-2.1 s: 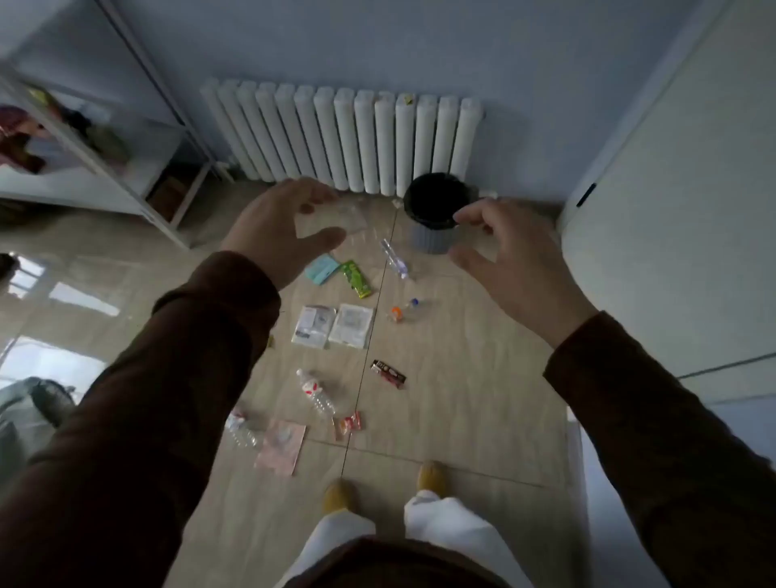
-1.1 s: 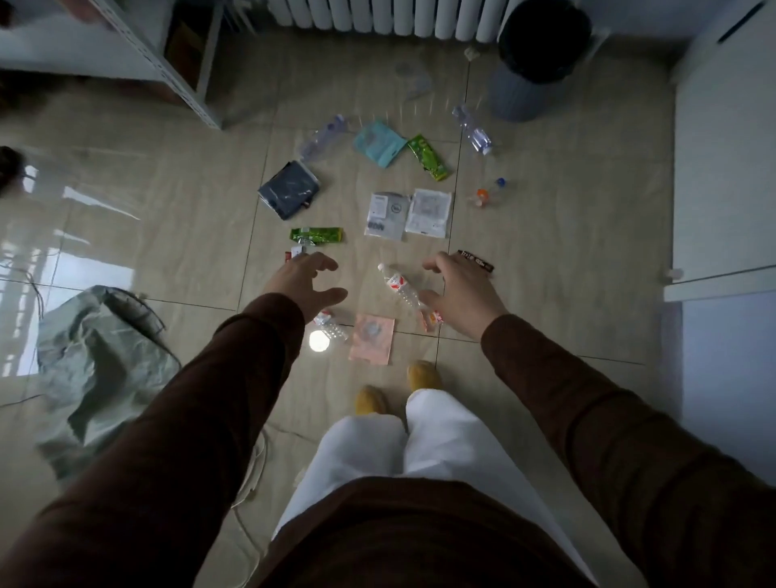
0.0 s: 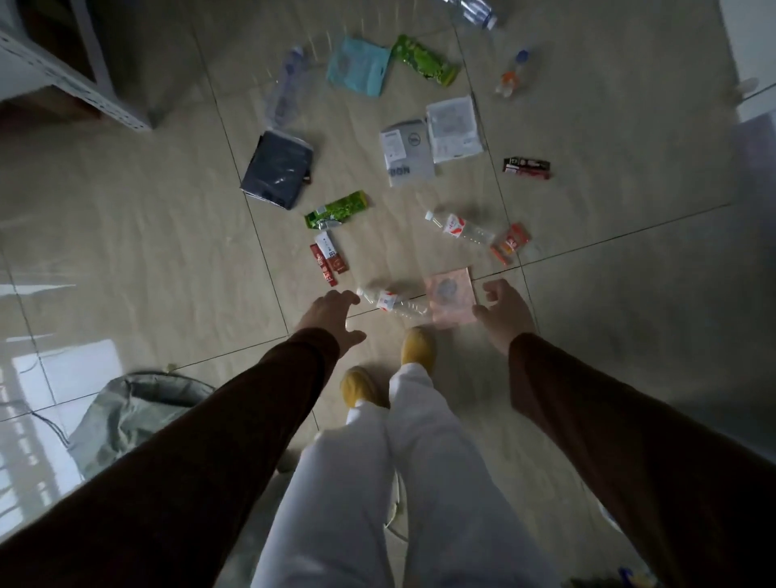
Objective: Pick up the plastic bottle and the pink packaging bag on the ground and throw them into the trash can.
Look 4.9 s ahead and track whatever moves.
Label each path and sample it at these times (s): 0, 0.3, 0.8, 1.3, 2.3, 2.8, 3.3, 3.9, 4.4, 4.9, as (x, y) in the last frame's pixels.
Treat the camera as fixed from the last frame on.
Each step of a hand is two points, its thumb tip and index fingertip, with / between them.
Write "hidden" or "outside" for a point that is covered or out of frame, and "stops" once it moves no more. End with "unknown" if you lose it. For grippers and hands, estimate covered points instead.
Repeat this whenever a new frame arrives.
clear bottle with red label: (393, 303) (393, 303) (397, 309) (395, 299) (358, 220) (427, 206) (447, 206) (502, 165) (587, 122) (623, 9)
pink packaging bag: (451, 298) (451, 298) (447, 296) (448, 307) (437, 251) (475, 245) (472, 238) (568, 193) (678, 119) (691, 4)
clear bottle with red label: (461, 228) (461, 228) (461, 228) (461, 228) (452, 224) (504, 241) (500, 237) (610, 188) (733, 104) outside
green snack wrapper: (336, 211) (336, 211) (336, 211) (336, 211) (354, 200) (429, 182) (446, 186) (508, 129) (595, 85) outside
small red-orange wrapper: (510, 244) (510, 244) (510, 244) (510, 244) (510, 244) (510, 244) (512, 243) (625, 192) (753, 104) outside
left hand: (364, 334)/(356, 300) (375, 311)/(378, 280) (385, 319)/(398, 288) (390, 307)/(391, 283) (361, 231)/(350, 208) (426, 217)/(423, 192) (450, 218)/(442, 200) (533, 160)/(505, 149) (631, 106)/(588, 104) outside
right hand: (477, 310)/(484, 292) (458, 301)/(470, 292) (446, 302)/(475, 295) (447, 299)/(462, 295) (448, 241)/(464, 222) (485, 239)/(499, 247) (483, 235)/(495, 241) (587, 184)/(598, 190) (710, 105)/(719, 109) outside

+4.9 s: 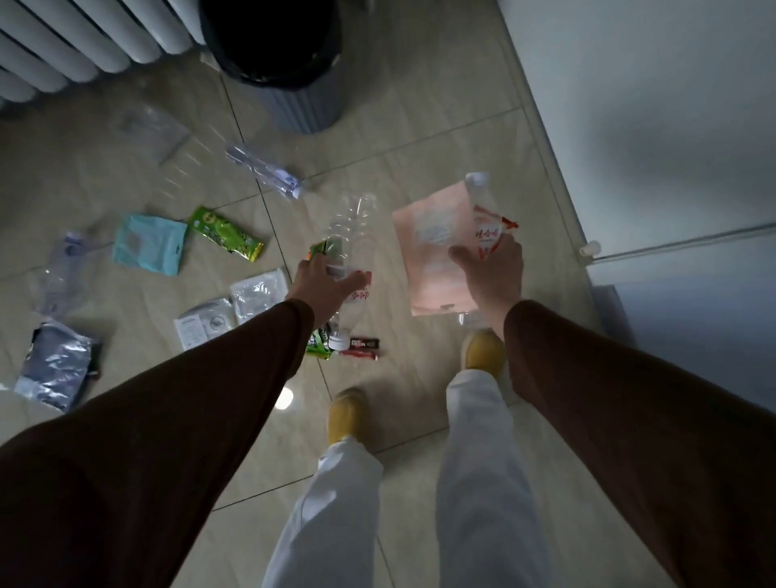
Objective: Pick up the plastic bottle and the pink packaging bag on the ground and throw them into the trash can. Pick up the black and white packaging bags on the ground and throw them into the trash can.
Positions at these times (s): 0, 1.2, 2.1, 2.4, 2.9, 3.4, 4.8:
clear bottle with red label: (350, 261) outside hidden hidden hidden hidden hidden
pink packaging bag: (436, 250) outside (295, 47) (295, 47) hidden hidden hidden
clear bottle with red label: (485, 230) outside (295, 11) (295, 11) hidden hidden hidden
green snack wrapper: (320, 261) outside outside hidden hidden hidden hidden
left hand: (368, 276)/(333, 262) outside (276, 131)/(261, 116) (290, 251)/(274, 238) (289, 396)/(269, 381) (133, 575)/(112, 551) (128, 486)/(100, 481)
right hand: (450, 251)/(483, 247) outside (331, 85)/(328, 74) (351, 196)/(347, 189) (335, 323)/(329, 316) (190, 485)/(185, 463) (166, 396)/(166, 386)

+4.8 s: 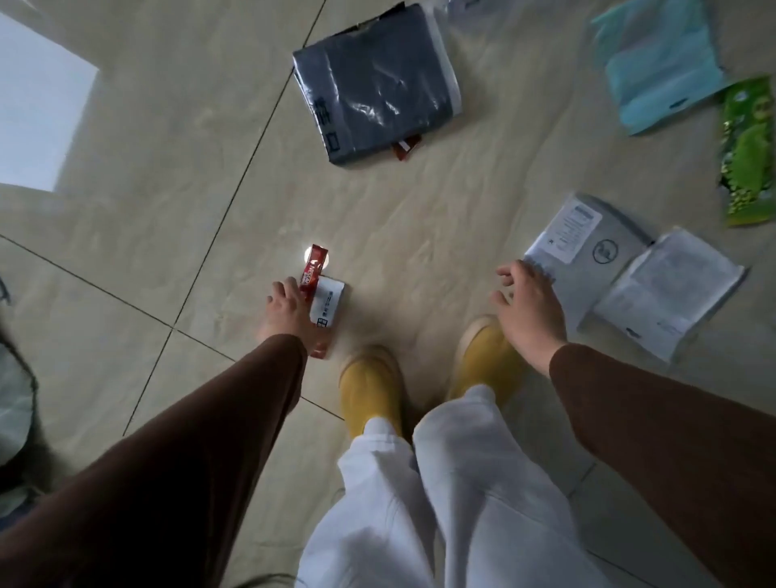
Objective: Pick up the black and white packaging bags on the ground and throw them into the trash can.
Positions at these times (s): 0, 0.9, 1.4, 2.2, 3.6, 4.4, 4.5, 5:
red and white stick sachets: (320, 297) (382, 74) (379, 100) (475, 144) (645, 222) outside outside outside
black packaging bag: (377, 82) (385, 101) (380, 133) (479, 180) (644, 265) outside outside outside
white bag with lettering and label: (582, 257) (578, 256) (575, 258) (546, 244) (704, 418) outside outside outside
white translucent packaging bag: (671, 292) (671, 292) (671, 292) (671, 292) outside outside outside outside
left hand: (327, 332)/(295, 291) (388, 75)/(369, 64) (382, 101)/(373, 97) (481, 150)/(542, 75) (725, 248)/(728, 218) outside outside outside
right hand: (499, 290)/(498, 274) (560, 255)/(602, 275) (540, 249)/(604, 266) (573, 253)/(591, 265) (771, 436)/(758, 440) outside outside outside

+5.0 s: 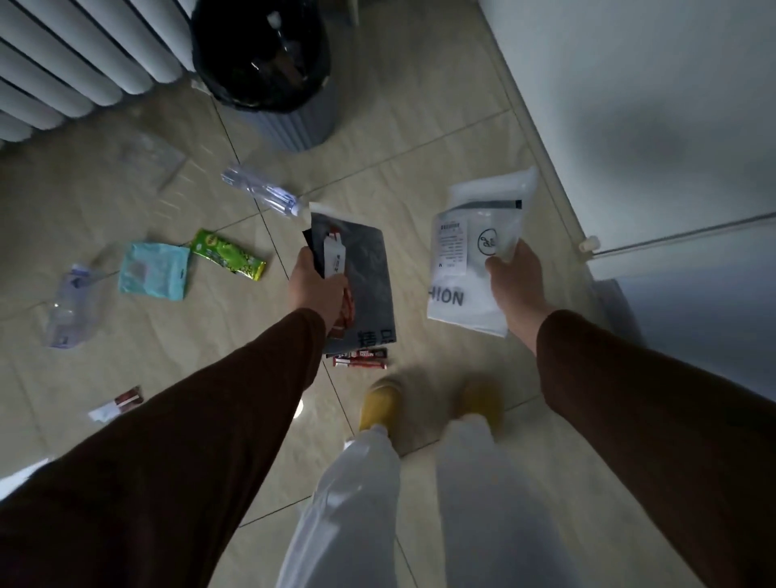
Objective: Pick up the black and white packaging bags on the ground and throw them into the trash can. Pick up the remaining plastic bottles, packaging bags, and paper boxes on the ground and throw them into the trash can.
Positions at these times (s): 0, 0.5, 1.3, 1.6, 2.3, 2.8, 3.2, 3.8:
red and white stick sachets: (336, 261) (329, 155) outside hidden hidden hidden hidden hidden
black packaging bag: (356, 281) (353, 180) outside (233, 56) (251, 65) (251, 65) hidden hidden
white bag with lettering and label: (472, 267) (444, 138) outside (257, 42) (276, 49) stops
white translucent packaging bag: (495, 189) (436, 53) outside (264, 43) (282, 34) stops
left hand: (340, 274)/(330, 261) (338, 165)/(320, 152) outside (252, 42)/(227, 69) (287, 193)/(272, 184) (310, 338)/(295, 328) (212, 446)/(197, 429) (56, 494)/(47, 463)
right hand: (493, 264)/(486, 253) (460, 123)/(450, 111) outside (270, 64)/(275, 16) (344, 154)/(341, 145) (361, 273)/(355, 271) (253, 370)/(252, 366) (123, 396)/(123, 389)

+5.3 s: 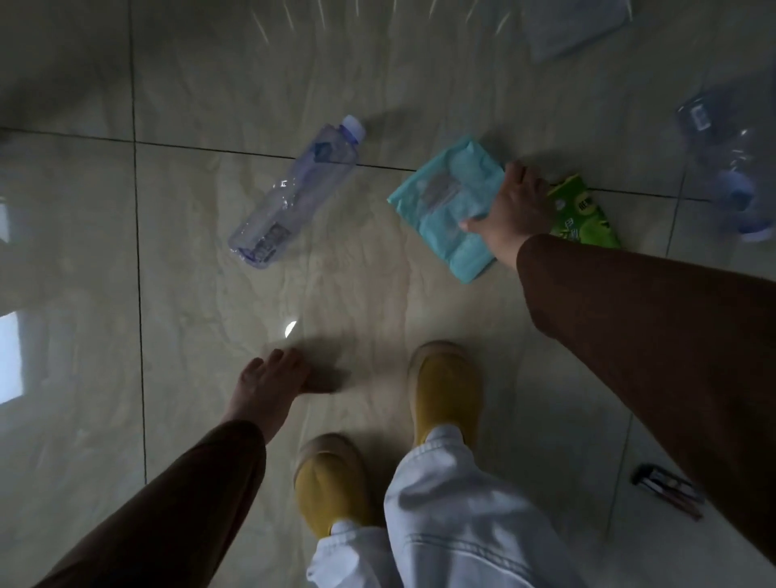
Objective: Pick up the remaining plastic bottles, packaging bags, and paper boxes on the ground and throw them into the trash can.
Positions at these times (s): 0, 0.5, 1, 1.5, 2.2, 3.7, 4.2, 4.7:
brown and white sachets: (313, 381) (325, 206) (331, 184) (551, 83) (589, 70) outside (758, 391) (678, 354)
teal packaging bag: (449, 206) (485, 268) (551, 259) (620, 223) (630, 192) outside outside (638, 540)
green snack wrapper: (582, 215) (582, 215) (572, 199) (639, 163) (681, 136) outside (712, 578) (631, 506)
bluish clear bottle with white cap: (297, 192) (297, 192) (316, 163) (558, 51) (601, 40) outside outside (704, 347)
bluish clear bottle with white cap: (725, 167) (725, 167) (725, 167) (725, 167) (698, 119) outside (720, 554) (637, 486)
clear plastic bag: (576, 24) (576, 24) (576, 24) (576, 24) (523, 44) outside (709, 373) (647, 364)
small bottle with orange label and blue cap: (738, 347) (738, 347) (738, 347) (738, 347) (738, 347) (738, 347) (738, 347) (739, 371)
left hand: (292, 403)/(295, 383) (321, 223)/(297, 219) (331, 213)/(304, 148) (534, 101)/(540, 47) (580, 97)/(601, 48) outside outside (694, 342)/(716, 364)
right hand: (462, 226)/(509, 179) (523, 283)/(529, 286) (559, 252)/(618, 234) (659, 215)/(665, 222) (664, 191)/(721, 167) outside outside/(753, 560) (656, 523)/(669, 477)

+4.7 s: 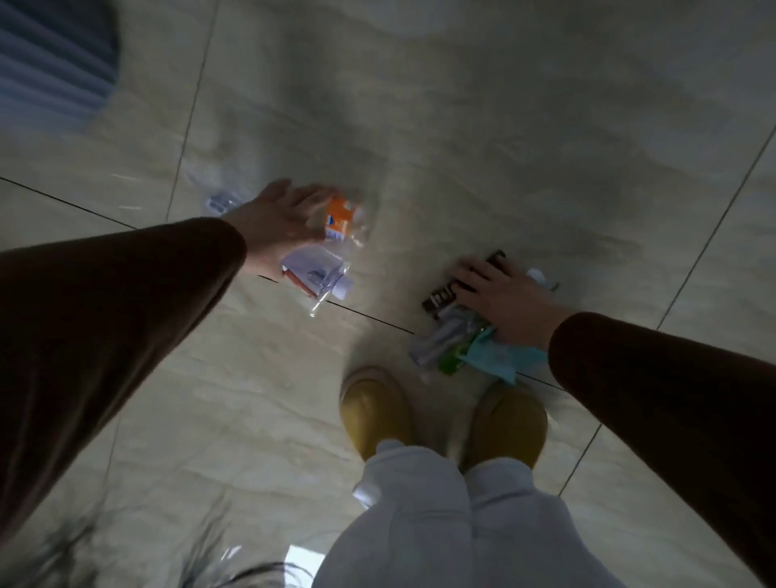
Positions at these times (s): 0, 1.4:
brown and white sachets: (299, 282) outside
teal packaging bag: (500, 356) outside
bluish clear bottle with white cap: (297, 257) outside
clear plastic bag: (325, 289) outside
small bottle with orange label and blue cap: (339, 216) outside
left hand: (283, 274)/(328, 236) outside
right hand: (489, 332)/(458, 290) outside

